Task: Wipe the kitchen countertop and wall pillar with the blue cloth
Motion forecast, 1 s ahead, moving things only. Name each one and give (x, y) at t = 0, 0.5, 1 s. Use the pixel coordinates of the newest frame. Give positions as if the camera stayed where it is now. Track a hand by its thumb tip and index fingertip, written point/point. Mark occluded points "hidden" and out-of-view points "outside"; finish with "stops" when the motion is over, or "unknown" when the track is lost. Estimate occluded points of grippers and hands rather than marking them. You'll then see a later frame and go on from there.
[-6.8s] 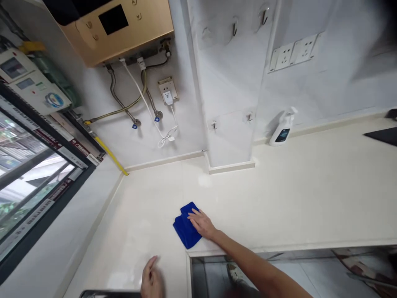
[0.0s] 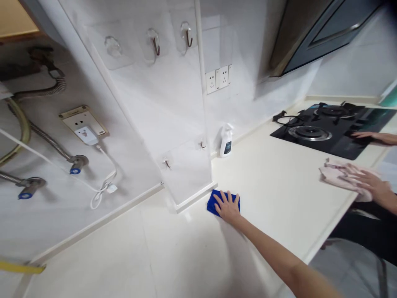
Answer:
blue cloth: (223, 204) (184, 235) (229, 272)
right hand: (217, 205)/(215, 195) (172, 246)/(170, 231) (231, 287)/(218, 265)

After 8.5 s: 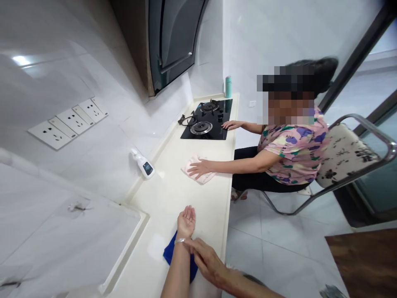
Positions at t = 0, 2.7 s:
blue cloth: (180, 255) (167, 215)
left hand: (178, 207)/(182, 205) (145, 269)/(137, 262)
right hand: (197, 252)/(186, 244) (160, 226)/(156, 215)

